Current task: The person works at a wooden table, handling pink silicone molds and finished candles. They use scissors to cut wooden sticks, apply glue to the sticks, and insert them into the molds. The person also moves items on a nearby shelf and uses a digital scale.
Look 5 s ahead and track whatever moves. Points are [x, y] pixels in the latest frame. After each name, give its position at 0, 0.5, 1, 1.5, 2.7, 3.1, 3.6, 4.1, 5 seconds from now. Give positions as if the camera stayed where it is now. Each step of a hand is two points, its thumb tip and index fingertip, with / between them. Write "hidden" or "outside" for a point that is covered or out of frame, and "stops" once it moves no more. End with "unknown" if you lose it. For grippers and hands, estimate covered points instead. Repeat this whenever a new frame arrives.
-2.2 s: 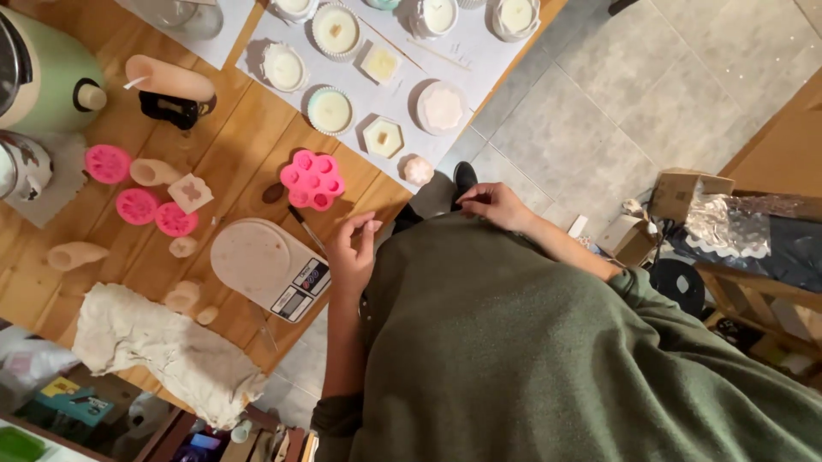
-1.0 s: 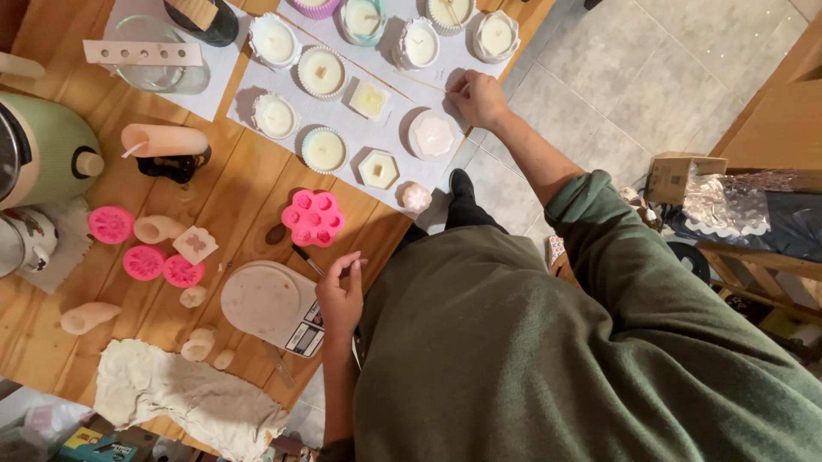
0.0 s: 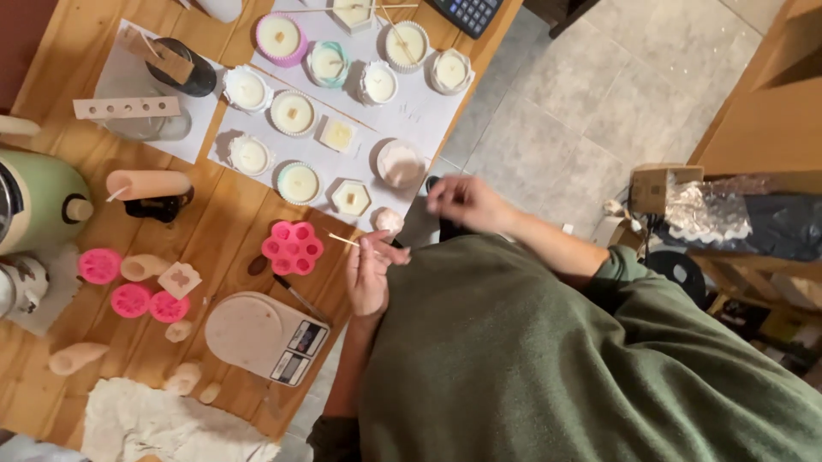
short wooden stick: [353, 243] [375, 203] [396, 186] [397, 183] [441, 137] [439, 136] [438, 146] [401, 241] [314, 385]
short wooden stick: [402, 42] [402, 42] [402, 42] [398, 12] [435, 136] [434, 136] [429, 146] [397, 242] [313, 376]
long wooden skewer: [360, 8] [360, 8] [360, 8] [360, 8] outside outside outside [414, 242] [327, 375]
left hand: [361, 243]/[387, 230] [397, 215]/[408, 203] [409, 192]/[418, 179] [410, 186]/[419, 173] [438, 129]/[448, 114] [436, 129]/[447, 115] [437, 137]/[436, 121] [370, 243]/[372, 229] [325, 376]/[316, 360]
right hand: [432, 207]/[433, 203] outside outside outside outside outside outside [471, 174]/[462, 167] [401, 357]/[387, 347]

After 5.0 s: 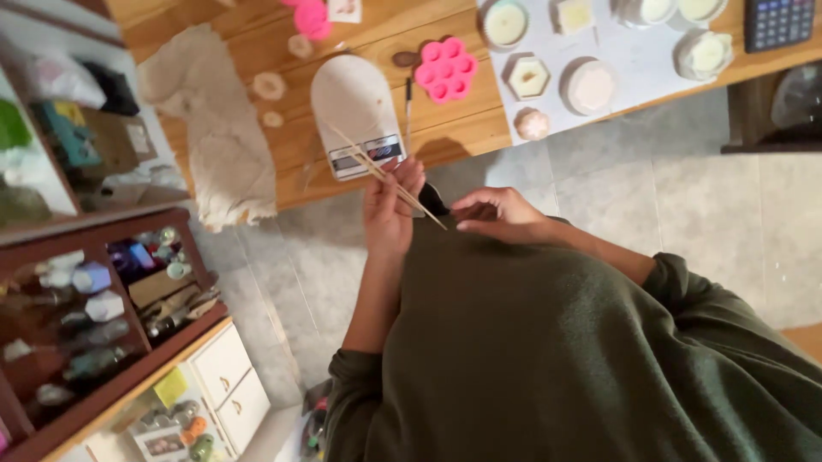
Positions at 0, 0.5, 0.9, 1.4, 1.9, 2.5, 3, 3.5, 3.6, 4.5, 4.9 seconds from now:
short wooden stick: [376, 175] [332, 250] [234, 310] [95, 333] outside outside outside hidden hidden hidden hidden
short wooden stick: [372, 171] [329, 248] [242, 310] [102, 332] outside outside outside hidden hidden hidden hidden
long wooden skewer: [390, 180] [349, 249] [247, 227] outside outside hidden hidden hidden hidden hidden hidden
left hand: [388, 178]/[393, 160] [333, 247]/[332, 230] [231, 309]/[234, 289] [94, 335]/[108, 313] outside outside outside outside outside [304, 295]/[302, 289] [381, 232]/[384, 244]
right hand: [459, 228]/[454, 210] [418, 273]/[414, 267] [308, 257]/[304, 251] outside outside outside outside outside outside [334, 330]/[333, 328] [430, 277]/[432, 272]

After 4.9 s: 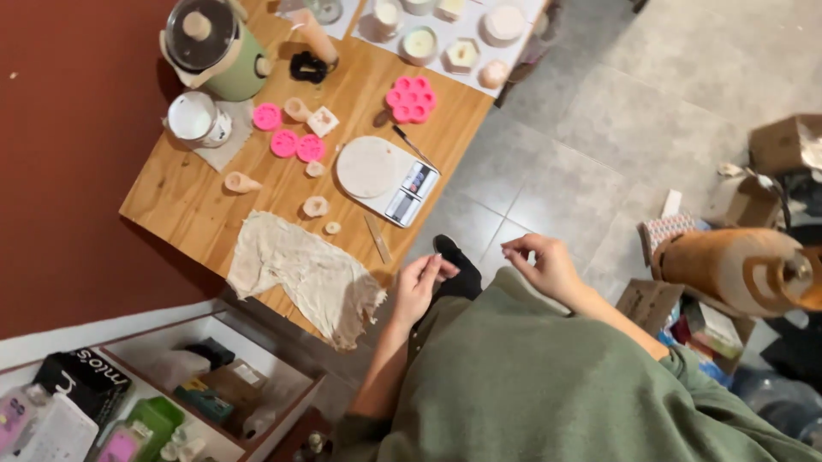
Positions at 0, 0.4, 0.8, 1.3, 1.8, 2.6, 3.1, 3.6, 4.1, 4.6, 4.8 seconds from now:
pink flower-shaped multi-cavity mold: [411, 99] [411, 99] [414, 97] [355, 229] [227, 251] [222, 240] stops
round pink silicone mold: [284, 142] [284, 142] [284, 142] [284, 142] [284, 142] [284, 142] [278, 178] [271, 203] [277, 214] [255, 238] [211, 249]
round pink silicone mold: [310, 148] [310, 148] [310, 148] [310, 148] [310, 148] [310, 148] [304, 169] [264, 171] [266, 209] [255, 233] [210, 245]
left hand: [440, 258]/[451, 265] [439, 212]/[435, 199] [418, 209]/[414, 200] [382, 257]/[367, 248] [218, 253]/[213, 260] [316, 184]/[281, 156] [305, 184]/[267, 166] [261, 217]/[266, 204] [274, 219]/[279, 209] [262, 251]/[263, 242] [269, 288]/[267, 275]
right hand: [507, 252]/[504, 248] [451, 135]/[453, 129] [444, 106]/[451, 106] [382, 206]/[379, 194] [381, 259]/[379, 251] [383, 222]/[384, 220] [311, 164]/[304, 161] [294, 186]/[254, 162] [293, 216]/[254, 205] [279, 238]/[243, 225] [233, 250]/[195, 237]

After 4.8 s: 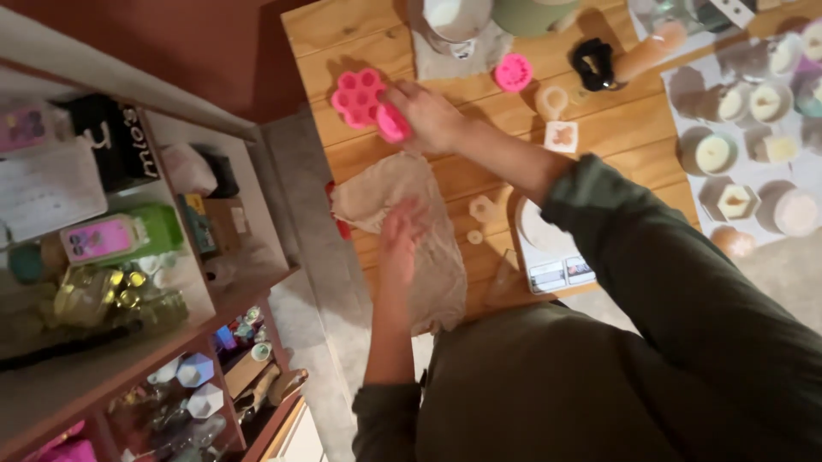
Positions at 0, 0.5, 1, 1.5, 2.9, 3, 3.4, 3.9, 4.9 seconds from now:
round pink silicone mold: [390, 126] [359, 94] [359, 94] hidden hidden hidden hidden hidden hidden
round pink silicone mold: [393, 121] [359, 92] [359, 92] hidden hidden hidden hidden hidden hidden
round pink silicone mold: [512, 72] [512, 72] [504, 72] [348, 90] [358, 84] stops
small translucent silicone mold: [521, 170] [521, 170] [521, 170] hidden [511, 158] [491, 144] [407, 100] stops
squat translucent silicone mold: [483, 208] [483, 208] [483, 208] [483, 208] [488, 200] [488, 205] [411, 157] [395, 119] [395, 119]
square white silicone mold: [560, 136] [560, 136] [560, 136] [560, 136] [560, 136] [560, 136] [560, 136] [565, 145] [357, 23]
left hand: [408, 219]/[409, 199] [397, 280]/[402, 263] [391, 287]/[396, 270] [380, 297]/[385, 280] [498, 226]/[480, 179] [495, 219]/[487, 184] [427, 162]/[403, 148] [433, 162]/[395, 143] [410, 262]/[405, 257]
right hand: [403, 145]/[386, 97] [427, 89]/[427, 68] [500, 87]/[518, 48] [366, 103]/[345, 74] [510, 166]/[512, 146] [491, 154]/[492, 132] [425, 127]/[427, 94] [586, 152]/[592, 147] [390, 44]/[409, 43]

